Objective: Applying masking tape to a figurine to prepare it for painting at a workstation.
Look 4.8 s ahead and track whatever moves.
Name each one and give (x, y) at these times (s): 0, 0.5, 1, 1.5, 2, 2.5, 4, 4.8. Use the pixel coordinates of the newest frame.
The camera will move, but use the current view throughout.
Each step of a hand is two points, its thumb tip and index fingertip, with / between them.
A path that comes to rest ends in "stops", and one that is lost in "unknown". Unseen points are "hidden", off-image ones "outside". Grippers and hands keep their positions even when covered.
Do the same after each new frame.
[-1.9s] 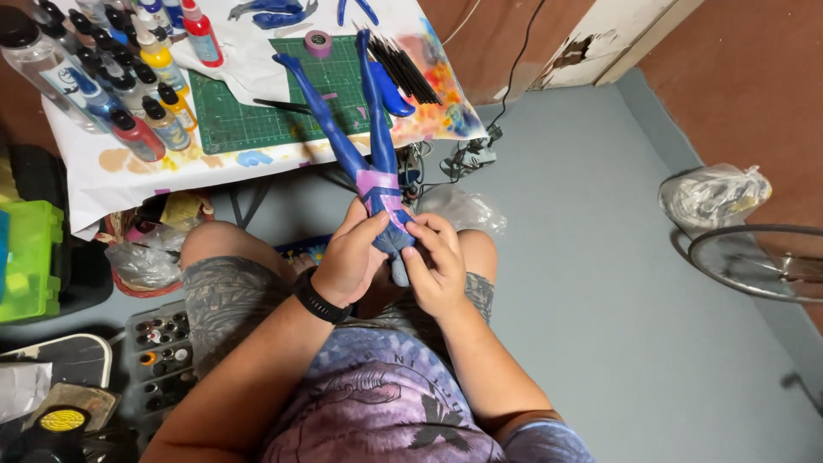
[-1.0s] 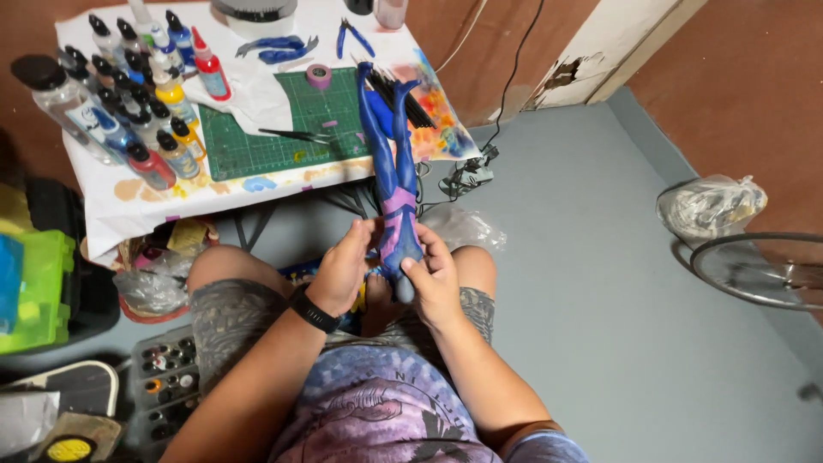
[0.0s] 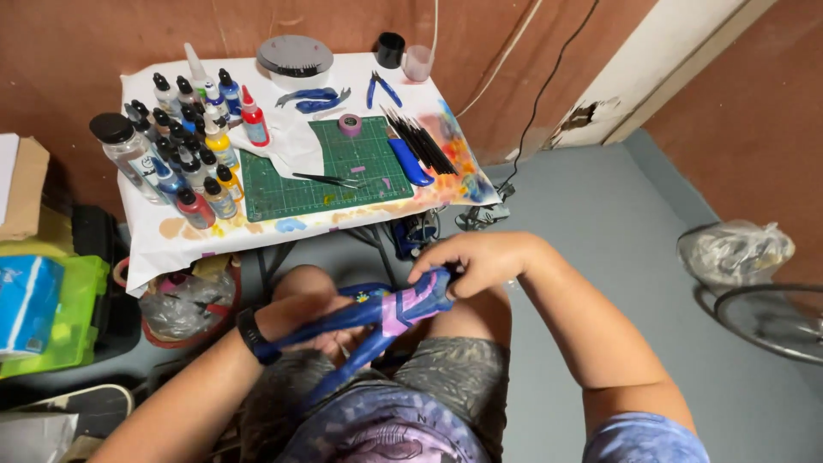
blue figurine with grey head: (392, 313) (359, 276) (312, 172) (303, 168) (300, 168) (305, 170) (306, 174) (322, 201)
small strip of purple masking tape: (358, 168) (358, 168) (358, 168) (358, 168) (358, 168) (358, 168) hidden (381, 168)
left hand: (328, 297)/(377, 331) (360, 310)/(376, 296) (319, 196)/(312, 172) (308, 189)/(305, 165) (307, 188)/(303, 162) (311, 192)/(302, 168) (314, 194)/(303, 173) (329, 223)/(326, 194)
right hand: (453, 290)/(411, 278) (383, 221)/(348, 200) (376, 172)/(371, 170) (376, 175)/(375, 172) (374, 170)/(374, 172) (374, 173)/(373, 171) (372, 172)/(372, 168) (395, 179)/(387, 178)

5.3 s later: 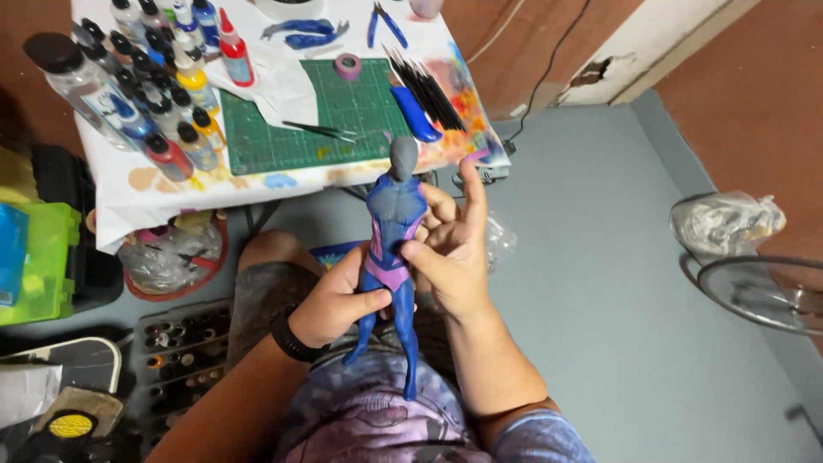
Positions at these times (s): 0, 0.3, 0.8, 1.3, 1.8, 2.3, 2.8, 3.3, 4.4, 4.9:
blue figurine with grey head: (388, 264) (406, 299) (392, 296) (389, 294) (384, 310) (384, 318) (386, 320) (382, 317) (383, 297) (381, 296)
small strip of purple masking tape: (477, 156) (494, 195) (464, 254) (436, 274) (421, 307) (413, 307) (415, 308) (411, 306) (413, 282) (410, 283)
left hand: (392, 294)/(395, 252) (405, 309)/(409, 271) (412, 285)/(413, 255) (400, 279)/(400, 242) (402, 298)/(403, 283) (408, 321)/(402, 274) (405, 313)/(400, 283) (401, 306)/(393, 288) (404, 289)/(393, 262) (396, 285)/(385, 264)
right hand: (403, 246)/(471, 167) (419, 274)/(484, 206) (468, 268)/(467, 259) (439, 277)/(439, 282) (429, 296)/(436, 298) (425, 301)/(432, 301) (426, 299)/(439, 304) (418, 305)/(424, 302) (422, 279)/(424, 283) (420, 283)/(421, 286)

